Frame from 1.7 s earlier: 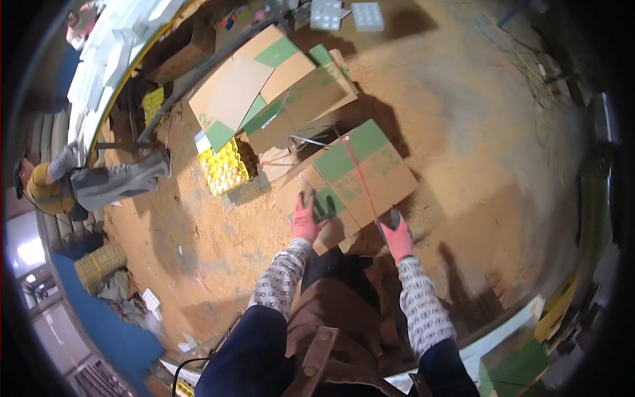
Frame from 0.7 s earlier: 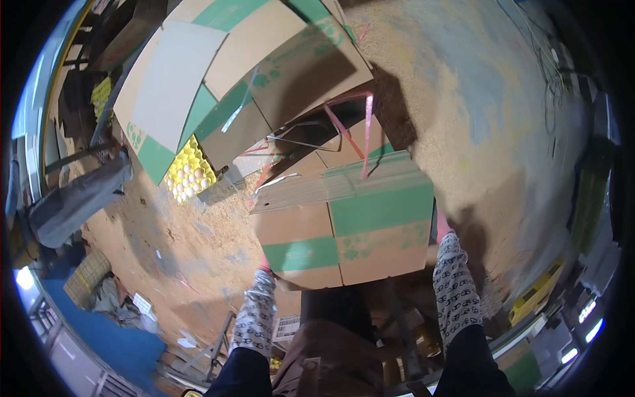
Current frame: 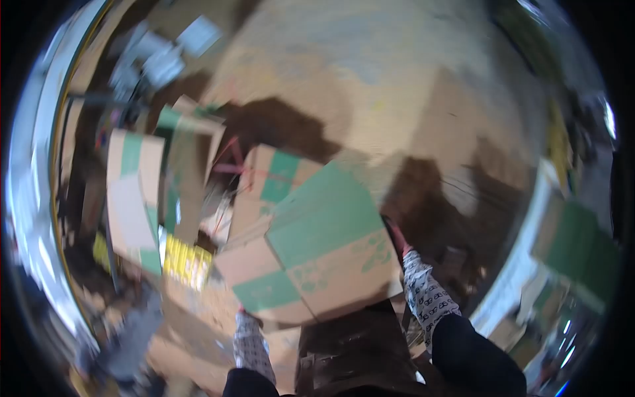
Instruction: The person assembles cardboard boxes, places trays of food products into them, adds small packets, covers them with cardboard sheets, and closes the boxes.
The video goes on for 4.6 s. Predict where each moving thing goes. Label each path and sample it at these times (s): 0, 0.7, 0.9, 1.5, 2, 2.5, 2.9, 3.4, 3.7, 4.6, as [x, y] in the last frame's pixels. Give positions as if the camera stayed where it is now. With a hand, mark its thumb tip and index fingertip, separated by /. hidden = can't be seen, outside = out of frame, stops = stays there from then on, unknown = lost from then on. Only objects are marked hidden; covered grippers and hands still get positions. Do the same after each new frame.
stack of flattened green and brown boxes: [313, 248] [484, 387] outside hidden hidden hidden hidden hidden hidden hidden
green and brown cardboard box: hidden hidden hidden outside outside [494, 393] outside [487, 385] [489, 387] [508, 384]
left hand: [237, 282]/[248, 275] [507, 305]/[497, 300] [523, 337]/[515, 329] outside/[517, 396] [520, 388]/[523, 381] [514, 389]/[522, 379] [517, 389]/[517, 384] [522, 377]/[525, 372] [522, 375]/[524, 369] [516, 388]/[521, 380]
right hand: [382, 230]/[377, 226] [431, 394]/[432, 387] outside outside outside outside outside outside outside outside

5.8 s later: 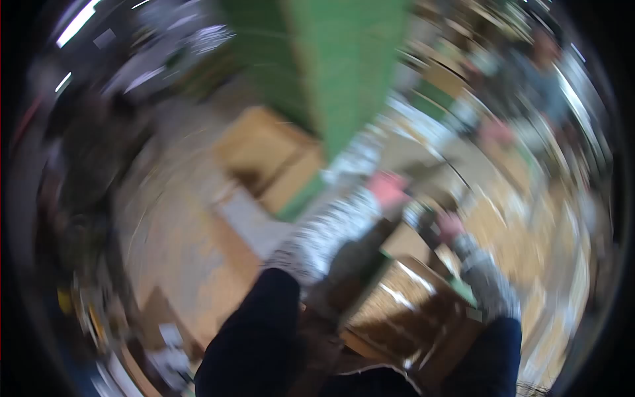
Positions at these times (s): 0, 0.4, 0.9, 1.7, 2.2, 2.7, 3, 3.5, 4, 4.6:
green and brown cardboard box: [402, 313] [402, 313] [402, 313] [393, 303] [373, 219] [277, 145] [275, 150] stops
green and brown cardboard box: hidden hidden hidden hidden hidden hidden hidden [415, 352] [443, 387] [427, 317]
plain cardboard sheet: [417, 164] [387, 170] [407, 329] [387, 263] [370, 215] [268, 137] [258, 144] stops
left hand: [406, 196]/[401, 184] [356, 219]/[353, 193] [383, 339]/[387, 334] [384, 315]/[395, 267] [222, 164]/[221, 156] [244, 162]/[232, 154] [227, 199]/[226, 194] [355, 374]/[402, 352] [400, 358]/[428, 325] [408, 302]/[420, 275]
right hand: [433, 233]/[436, 215] [455, 226]/[455, 213] [411, 321]/[418, 309] [384, 302]/[391, 290] [390, 273]/[395, 261] [313, 171]/[318, 173] [355, 264]/[363, 238] [423, 396]/[448, 389] outside [541, 325]/[555, 304]

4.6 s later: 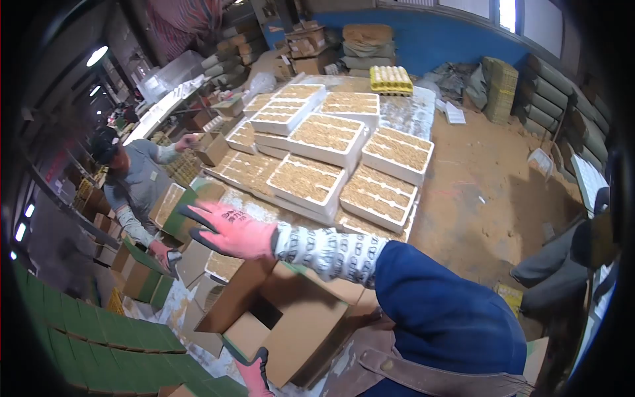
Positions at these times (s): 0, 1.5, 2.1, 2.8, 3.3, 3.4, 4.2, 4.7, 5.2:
green and brown cardboard box: [278, 323] [287, 312] [278, 341] [278, 341] [278, 341] [278, 341] [278, 341] [278, 341] [273, 333]
white foam tray of food in husks: [397, 154] [320, 216] [268, 319] [277, 342] [277, 342] [277, 342] [277, 342] hidden hidden
plain cardboard sheet: hidden hidden [194, 347] [205, 326] [163, 333] [179, 346] [213, 345] [261, 356] [278, 336]
left hand: [254, 351]/[238, 340] [235, 343]/[230, 335] [244, 347]/[234, 339] [227, 335]/[212, 336] [185, 364]/[172, 361] [190, 369]/[173, 364] outside/[229, 396] [282, 380]/[273, 366] [274, 368]/[254, 365]
right hand: [213, 249]/[204, 230] [387, 223]/[378, 215] [303, 288]/[292, 260] [232, 301]/[230, 299] [220, 301]/[208, 301] [224, 301]/[209, 294] [252, 326]/[242, 325] [298, 324]/[272, 318] [294, 307]/[290, 293]

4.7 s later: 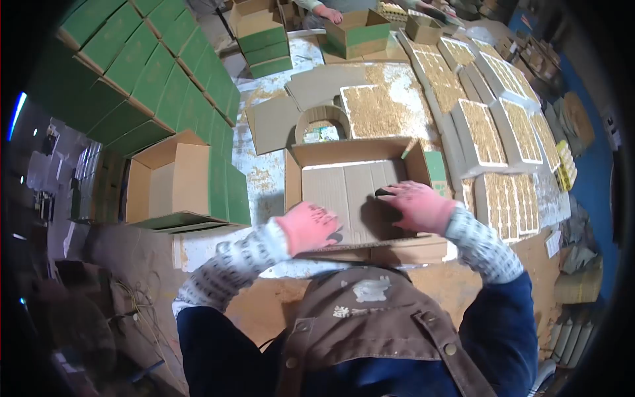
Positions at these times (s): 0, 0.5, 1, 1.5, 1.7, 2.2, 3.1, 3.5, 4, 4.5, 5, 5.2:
green and brown cardboard box: [357, 197] [353, 194] [208, 147] [157, 172] stops
green and brown cardboard box: hidden hidden hidden [354, 206] [374, 206] [468, 236] [388, 192] [414, 207] [398, 197] [385, 198] [374, 228] [378, 199]
white foam tray of food in husks: [516, 203] [516, 203] [516, 203] [516, 203] [516, 203] [516, 203] [516, 203] [516, 203] [497, 210] [500, 214] [406, 177] [390, 192]
plain cardboard sheet: [349, 201] [363, 200] [197, 160] [141, 181] stops
left hand: [327, 238]/[332, 218] [321, 219]/[300, 196] [119, 253]/[117, 238] [155, 239]/[152, 235] [246, 244]/[242, 227] [375, 286]/[395, 251] [335, 188]/[331, 194] [317, 189]/[326, 183] [338, 177]/[330, 160] [324, 178]/[315, 166] [330, 185]/[331, 166] [336, 190]/[333, 168]
right hand: [404, 213]/[394, 186] [396, 195]/[398, 182] [303, 160]/[295, 146] [265, 210]/[263, 184] [394, 260]/[389, 229] [491, 190]/[509, 177] [452, 119]/[455, 99] [450, 230]/[461, 228] [503, 232]/[507, 247] [497, 259]/[505, 248] [460, 196]/[457, 168] [438, 201]/[441, 172]

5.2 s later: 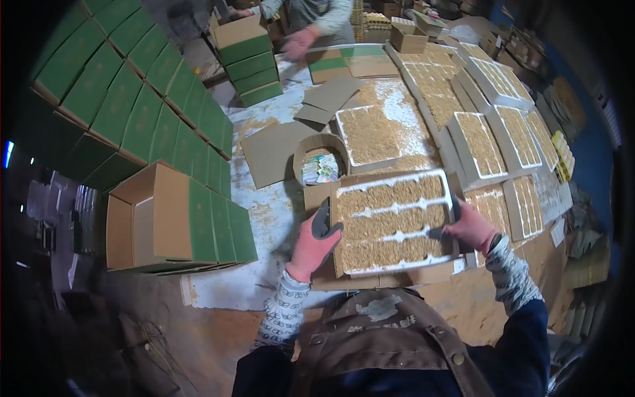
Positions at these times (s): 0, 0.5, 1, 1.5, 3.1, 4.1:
green and brown cardboard box: [392, 224] [392, 224] [392, 224] [392, 224] [121, 222] [133, 209]
green and brown cardboard box: hidden hidden hidden hidden [315, 289] [491, 267]
white foam tray of food in husks: [394, 222] [373, 239] [373, 239] hidden hidden hidden
plain cardboard sheet: [278, 152] [278, 152] [276, 146] [375, 220] [129, 206] hidden
left hand: [341, 230]/[336, 207] [267, 173]/[253, 168] [267, 172]/[246, 167] [337, 265]/[361, 256] [121, 275]/[119, 259] [393, 330]/[412, 287]
right hand: [442, 229]/[443, 198] [337, 157]/[327, 148] [340, 146]/[335, 143] [474, 198]/[470, 175] [192, 185]/[194, 176] [501, 214]/[516, 195]

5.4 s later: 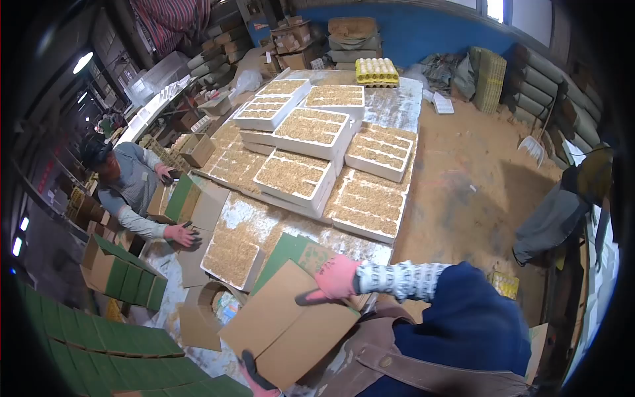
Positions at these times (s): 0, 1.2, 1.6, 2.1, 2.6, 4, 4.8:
green and brown cardboard box: [290, 326] [275, 321] [302, 344] [264, 344] [264, 344] [264, 344] [269, 347]
white foam tray of food in husks: [311, 131] [305, 149] [222, 319] [274, 318] [290, 345] hidden hidden
plain cardboard sheet: [198, 326] [198, 326] [198, 326] [198, 326] [198, 326] [275, 345] [268, 337]
left hand: [241, 358]/[238, 342] [249, 366]/[239, 360] [246, 350]/[240, 346] [252, 358]/[232, 349] [208, 368]/[208, 364] [303, 375]/[301, 358] [252, 384]/[250, 372]
right hand: [316, 299]/[316, 266] [330, 146]/[335, 147] [288, 302]/[256, 287] [309, 285]/[288, 256] [218, 300]/[211, 293] [310, 342]/[286, 336] [305, 304]/[288, 301]

